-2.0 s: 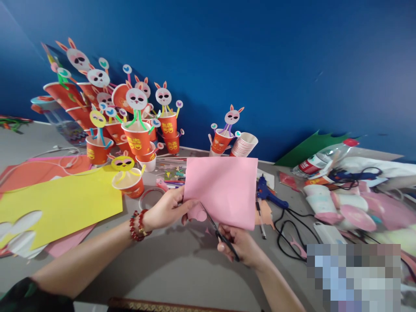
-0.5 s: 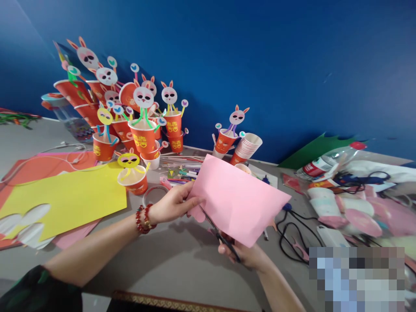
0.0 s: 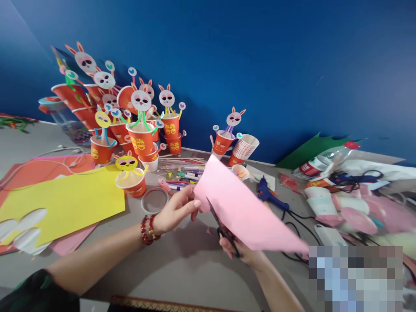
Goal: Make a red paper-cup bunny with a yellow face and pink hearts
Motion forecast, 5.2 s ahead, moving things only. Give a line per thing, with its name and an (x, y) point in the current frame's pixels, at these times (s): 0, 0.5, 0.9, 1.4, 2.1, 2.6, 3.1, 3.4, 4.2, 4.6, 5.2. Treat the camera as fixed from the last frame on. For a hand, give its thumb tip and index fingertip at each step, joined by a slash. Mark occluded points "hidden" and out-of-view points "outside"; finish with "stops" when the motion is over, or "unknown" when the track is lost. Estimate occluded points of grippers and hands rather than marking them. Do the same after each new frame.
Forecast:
pink paper sheet: (242, 208) (231, 226) (231, 196) (215, 189) (211, 198) (212, 199) (213, 198) (220, 205) (212, 210) (213, 210) (216, 208)
black-handled scissors: (222, 229) (219, 236) (216, 237) (218, 239) (218, 238) (219, 238) (218, 238) stops
left hand: (202, 201)/(204, 198) (203, 195)/(198, 204) (201, 191)/(196, 199) (194, 189)/(190, 197) (198, 194)/(197, 197) (199, 200)/(202, 198) (197, 200)/(200, 202) (205, 212)/(203, 213) (203, 214)/(202, 214) stops
right hand: (218, 239)/(214, 237) (218, 246)/(209, 239) (219, 246)/(216, 259) (229, 243)/(215, 258) (227, 247)/(214, 251) (223, 251)/(217, 252) (221, 252)/(218, 252) (217, 252)/(217, 247) (225, 248)/(210, 255) (223, 247)/(210, 258) (220, 249)/(212, 256)

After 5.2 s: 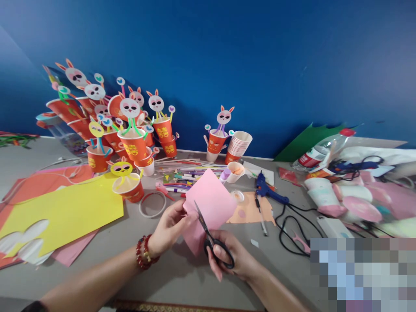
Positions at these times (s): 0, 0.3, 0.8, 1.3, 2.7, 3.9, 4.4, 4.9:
pink paper sheet: (209, 206) (210, 205) (207, 206) (205, 210) (204, 215) stops
right hand: (214, 247)/(209, 255) (211, 248)/(210, 253) (210, 251)/(208, 250) (210, 251)/(210, 250) (209, 256)/(214, 250) (210, 254)/(215, 249) stops

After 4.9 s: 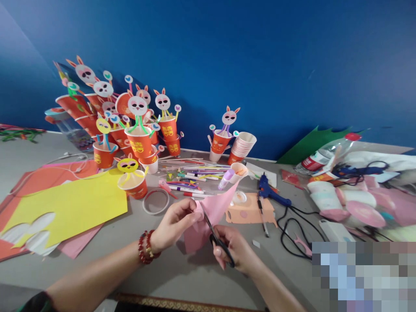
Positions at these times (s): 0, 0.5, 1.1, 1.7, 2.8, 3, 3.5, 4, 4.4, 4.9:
pink paper sheet: (208, 217) (208, 218) (208, 219) (204, 227) (200, 195) (198, 194) (199, 193) (188, 197) (194, 189) (198, 187)
black-handled scissors: (215, 237) (215, 236) (215, 237) (216, 239) (216, 219) stops
left hand: (201, 212)/(196, 217) (201, 215)/(195, 221) (201, 215)/(196, 220) (201, 213)/(196, 217) (201, 192)/(196, 200) (201, 191)/(197, 198) (200, 191)/(195, 198) (199, 191)/(194, 198) stops
right hand: (213, 250)/(220, 246) (215, 253)/(218, 247) (213, 253)/(220, 248) (213, 255)/(221, 247) (213, 233)/(215, 228) (214, 229)/(214, 228) (212, 230)/(213, 228) (210, 227)/(216, 227) (210, 229)/(216, 227) (211, 229)/(219, 226)

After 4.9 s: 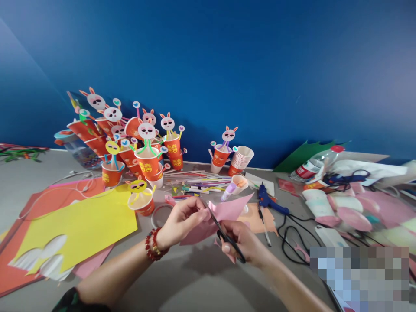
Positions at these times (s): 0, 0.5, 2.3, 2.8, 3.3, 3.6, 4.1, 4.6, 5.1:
pink paper sheet: (214, 218) (214, 217) (205, 253) stops
black-handled scissors: (224, 234) (224, 233) hidden (257, 237) (229, 249) (236, 253) (230, 239) (226, 231) (220, 243)
small pink paper cutout: hidden hidden (186, 222) hidden hidden hidden (212, 235) (213, 235) (208, 227)
left hand: (208, 211)/(204, 218) (207, 210)/(203, 216) (190, 225)/(185, 230) (188, 233)/(185, 239) (196, 257)/(199, 263) (206, 257)/(208, 261) (215, 229)/(210, 234) (216, 234)/(209, 238) (211, 225)/(208, 231)

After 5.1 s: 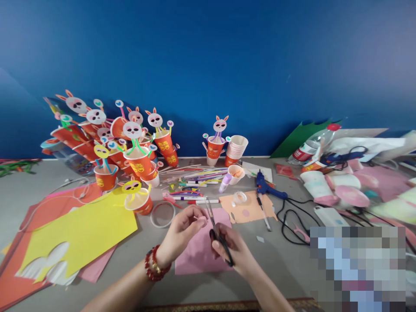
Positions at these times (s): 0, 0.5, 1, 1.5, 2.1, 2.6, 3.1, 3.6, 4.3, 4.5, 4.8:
black-handled scissors: (216, 234) (218, 242) (219, 243) (220, 243) (220, 243) (221, 244) (222, 244) (222, 244) (224, 245) (224, 245) (230, 235)
right hand: (211, 240)/(216, 241) (216, 252)/(220, 251) (216, 252)/(221, 253) (216, 253)/(222, 252) (217, 253)/(224, 253) (216, 253)/(225, 252) (217, 254)/(228, 251) (216, 254)/(228, 251) (217, 255)/(230, 252) (217, 257)/(232, 252) (221, 247)/(231, 244)

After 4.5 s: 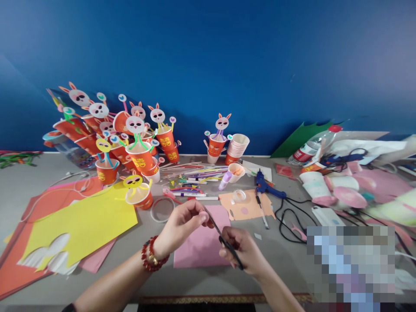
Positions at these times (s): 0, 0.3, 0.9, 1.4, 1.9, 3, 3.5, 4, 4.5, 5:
black-handled scissors: (223, 240) (229, 230) (235, 220) (236, 220) (223, 238) (235, 223) (232, 226) (222, 245) stops
small pink paper cutout: (204, 217) (203, 215) (215, 222) (217, 229) (212, 220) (215, 231) (210, 224) (210, 219) stops
left hand: (208, 213)/(206, 219) (206, 212)/(206, 217) (215, 221)/(214, 227) (220, 229)/(216, 231) (213, 221)/(209, 225) (215, 230)/(210, 236) (212, 221)/(209, 229) (212, 217)/(208, 224) stops
right hand: (216, 251)/(230, 247) (220, 242)/(230, 240) (218, 222)/(222, 221) (219, 223)/(224, 221) (221, 248)/(220, 246) (215, 230)/(221, 220) (215, 229)/(220, 225) (219, 258)/(221, 254) stops

